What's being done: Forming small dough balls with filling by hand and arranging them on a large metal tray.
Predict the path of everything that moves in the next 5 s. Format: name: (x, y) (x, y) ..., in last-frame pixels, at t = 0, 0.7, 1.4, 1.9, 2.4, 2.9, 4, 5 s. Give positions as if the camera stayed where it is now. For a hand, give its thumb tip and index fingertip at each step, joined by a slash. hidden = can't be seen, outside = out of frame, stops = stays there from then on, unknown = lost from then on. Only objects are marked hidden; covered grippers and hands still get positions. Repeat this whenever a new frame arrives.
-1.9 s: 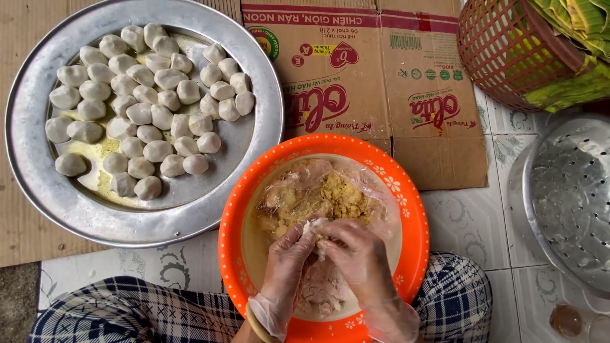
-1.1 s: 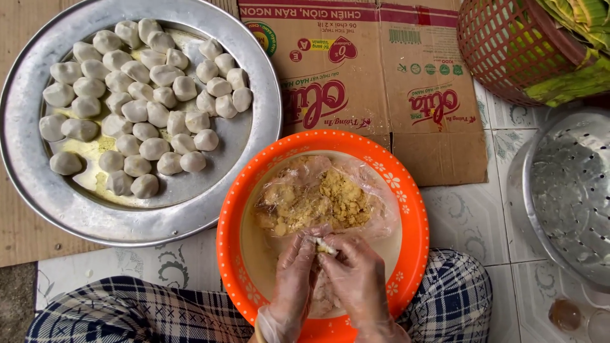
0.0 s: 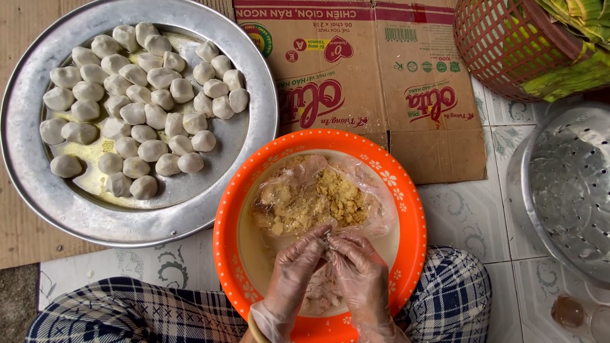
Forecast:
left hand: (322, 246)/(329, 227) (310, 239)/(318, 227) stops
right hand: (324, 257)/(327, 243) (318, 263)/(325, 231) stops

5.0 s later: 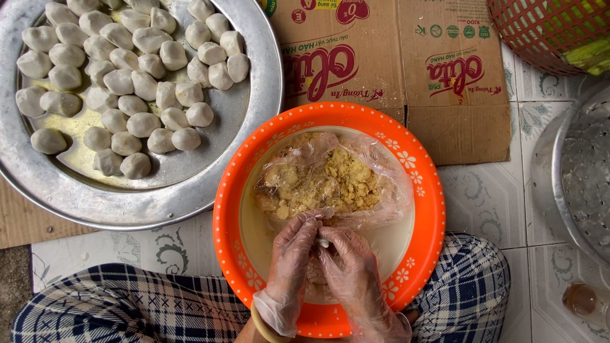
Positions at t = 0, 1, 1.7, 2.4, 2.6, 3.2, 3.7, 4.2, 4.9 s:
white filled dough ball: (323, 242) (319, 233) (322, 236) (316, 242) (314, 244) (327, 234) (323, 237) (326, 238) (347, 230)
left hand: (315, 226)/(325, 214) (300, 218)/(317, 201) (315, 230)/(323, 203) (321, 225)/(332, 210) (308, 214)/(323, 210) (316, 229)/(326, 206) (312, 236)/(326, 211) (321, 257)/(327, 213) (340, 269)/(343, 229)
right hand: (317, 252)/(317, 231) (322, 256)/(326, 222) (324, 257)/(329, 222) (325, 255)/(323, 238) (349, 242)/(353, 231) (345, 249)/(349, 233) (337, 257)/(339, 238) (346, 249)/(348, 230) (350, 252)/(342, 212)

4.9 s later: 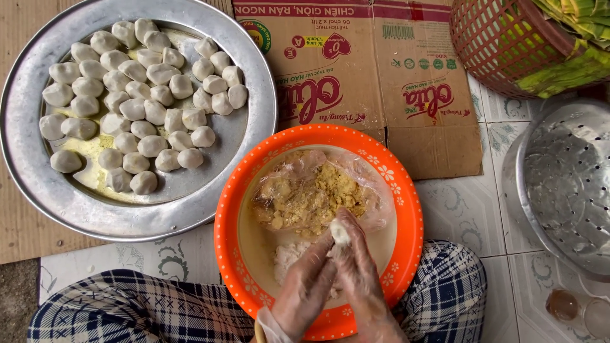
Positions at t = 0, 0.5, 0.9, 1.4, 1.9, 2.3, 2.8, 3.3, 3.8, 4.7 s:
white filled dough ball: (340, 232) hidden hidden hidden hidden (329, 256) (311, 249) (320, 246) (347, 252) (248, 212)
left hand: (335, 267)/(337, 232) (320, 234)/(315, 190) (346, 245)/(325, 197) (321, 229)/(308, 192) (334, 225)/(322, 208) (292, 197)/(279, 159) (296, 194)/(305, 175) (309, 230)/(327, 225) (282, 235)/(305, 231) (177, 180)/(195, 174)
right hand: (343, 251)/(336, 218) (337, 244)/(319, 253) (344, 255)/(322, 234) (331, 241)/(308, 251) (345, 245)/(312, 239) (351, 246)/(326, 210) (332, 243)/(305, 214) (323, 259)/(327, 225) (355, 229)/(337, 227) (377, 237)/(358, 211)

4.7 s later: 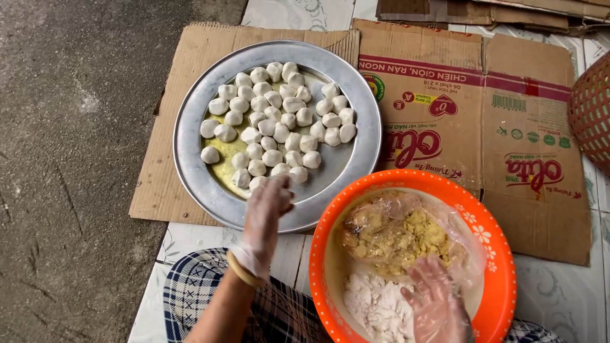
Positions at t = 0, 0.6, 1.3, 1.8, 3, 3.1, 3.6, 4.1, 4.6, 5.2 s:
white filled dough ball: (332, 230) (282, 191) (292, 188) stops
white filled dough ball: hidden hidden (391, 308) (388, 295) (369, 274) (368, 273) (361, 272) (365, 270) (402, 263) (394, 263)
left hand: (288, 187)/(298, 186) (300, 186)/(302, 178) (372, 291)/(382, 269) (389, 317)/(394, 288) (372, 277)/(368, 263) (379, 281)/(374, 261) (365, 273)/(363, 259) (370, 272)/(368, 256) (390, 255)/(406, 260) (383, 254)/(396, 262)
right hand: (450, 292)/(431, 260) (407, 324)/(397, 299) (384, 306)/(382, 286) (394, 303)/(389, 288) (377, 304)/(390, 279) (378, 297)/(384, 285) (412, 296)/(410, 276) (430, 246)/(427, 228) (405, 279)/(405, 255) (401, 279)/(410, 249)

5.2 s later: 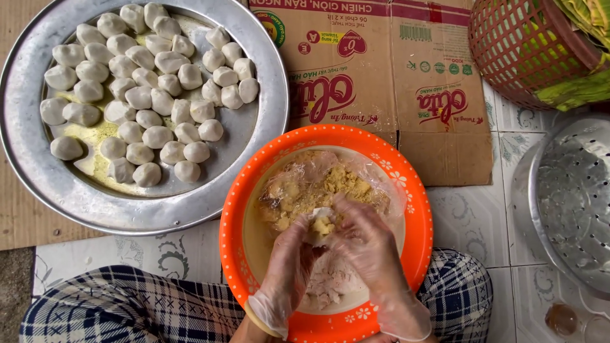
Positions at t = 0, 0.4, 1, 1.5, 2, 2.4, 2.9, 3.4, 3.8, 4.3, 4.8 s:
white filled dough ball: (321, 227) (323, 233) (315, 236) (316, 235) (317, 242) (312, 244) (304, 245) (353, 262) hidden hidden hidden
left hand: (308, 222)/(322, 226) (305, 227)/(324, 204) (302, 225)/(311, 222) (308, 230)/(318, 216) (298, 230)/(317, 224) (307, 240)/(317, 221) (295, 228)/(307, 221) (286, 254)/(307, 224) (304, 228)/(287, 187) (343, 243)/(320, 194) (308, 234)/(284, 184)
right hand: (331, 240)/(335, 209) (325, 252)/(328, 221) (318, 246)/(319, 237) (317, 254)/(320, 229) (316, 260)/(318, 234) (317, 257)/(315, 242) (339, 289)/(338, 286) (359, 243)/(343, 254) (347, 261)/(326, 215) (351, 257)/(335, 251) (349, 271)/(313, 233)

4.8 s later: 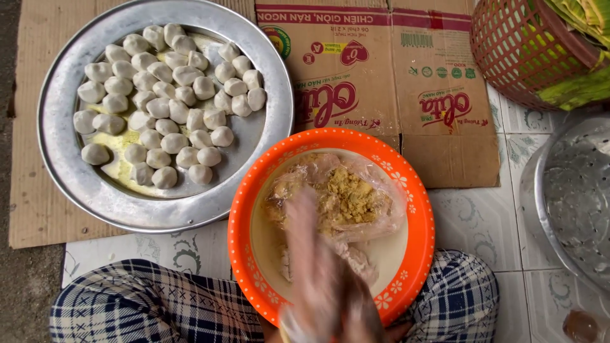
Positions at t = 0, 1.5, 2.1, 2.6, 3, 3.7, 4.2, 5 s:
white filled dough ball: hidden (319, 275) (292, 271) hidden hidden (313, 229) (258, 215) (154, 142)
orange plastic basin: (332, 232) (332, 232) (332, 232) (369, 209) (395, 193) (422, 138) stops
left hand: (310, 228)/(292, 183) (317, 249)/(302, 202) (331, 265)/(305, 224) (230, 240)/(241, 209) (283, 200)/(298, 173) (151, 228)/(167, 204) outside outside
right hand: (352, 267)/(319, 230) (335, 245)/(318, 232) unknown

